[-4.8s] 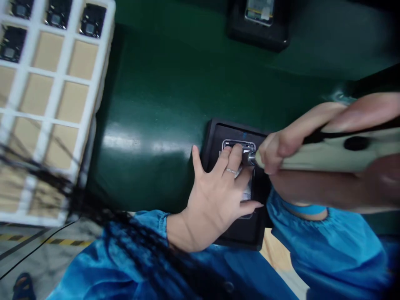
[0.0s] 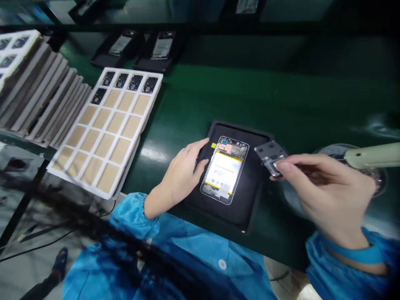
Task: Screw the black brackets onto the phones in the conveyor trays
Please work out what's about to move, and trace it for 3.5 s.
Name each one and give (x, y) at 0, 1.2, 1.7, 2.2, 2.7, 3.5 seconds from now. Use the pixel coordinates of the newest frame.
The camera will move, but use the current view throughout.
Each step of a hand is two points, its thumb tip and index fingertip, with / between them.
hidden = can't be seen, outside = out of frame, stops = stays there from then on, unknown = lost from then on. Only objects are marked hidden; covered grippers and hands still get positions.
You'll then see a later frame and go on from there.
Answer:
black tray with phone: (228, 173) (241, 198) stops
black phone bracket: (273, 157) (237, 177) (240, 175) (240, 173) (241, 174) (243, 169)
left hand: (202, 160)/(208, 140) (233, 201)/(234, 188) (238, 201)/(236, 184) (237, 201)/(236, 184) (238, 206)/(238, 185) (238, 194)/(236, 175)
right hand: (283, 166)/(281, 159) (247, 181)/(244, 171) (250, 178)/(248, 170) (252, 177)/(254, 170) (252, 178)/(254, 169) (254, 173)/(253, 165)

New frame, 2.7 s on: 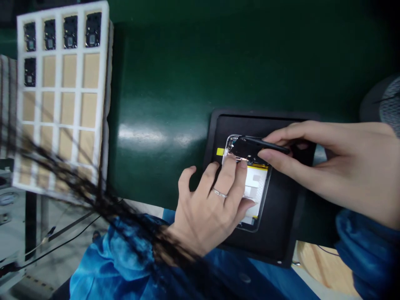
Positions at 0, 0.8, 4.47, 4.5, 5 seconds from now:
black phone bracket: (248, 150) (251, 144) (245, 141) stops
black tweezers: (267, 144) (278, 139) hidden hidden hidden
left hand: (247, 194)/(245, 166) (247, 184)/(242, 155) (250, 189)/(271, 156) (248, 188)/(273, 156) (239, 185)/(278, 153)

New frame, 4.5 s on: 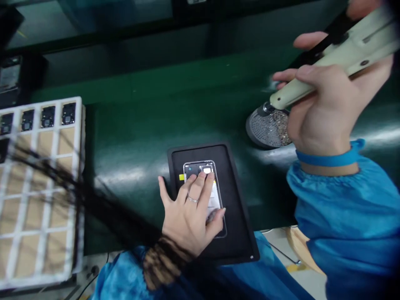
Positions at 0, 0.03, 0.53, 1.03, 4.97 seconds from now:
cream electric screwdriver: (345, 60) (345, 60) outside (388, 58) (297, 155)
left hand: (215, 204)/(216, 175) (214, 204)/(217, 175) (208, 204)/(217, 172) (206, 201)/(213, 173) (259, 266)/(250, 225)

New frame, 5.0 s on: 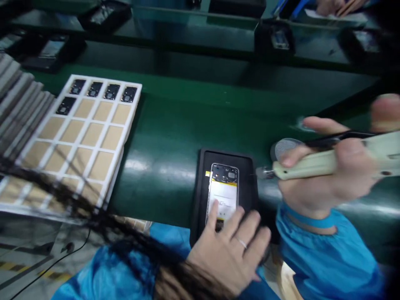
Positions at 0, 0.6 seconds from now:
cream electric screwdriver: (338, 161) (369, 158)
black tray with phone: (224, 200) (201, 111)
black phone bracket: (224, 174) (199, 94)
left hand: (262, 263)/(261, 227) (217, 146)/(221, 138)
right hand: (345, 143)/(385, 103) (341, 146)/(350, 124)

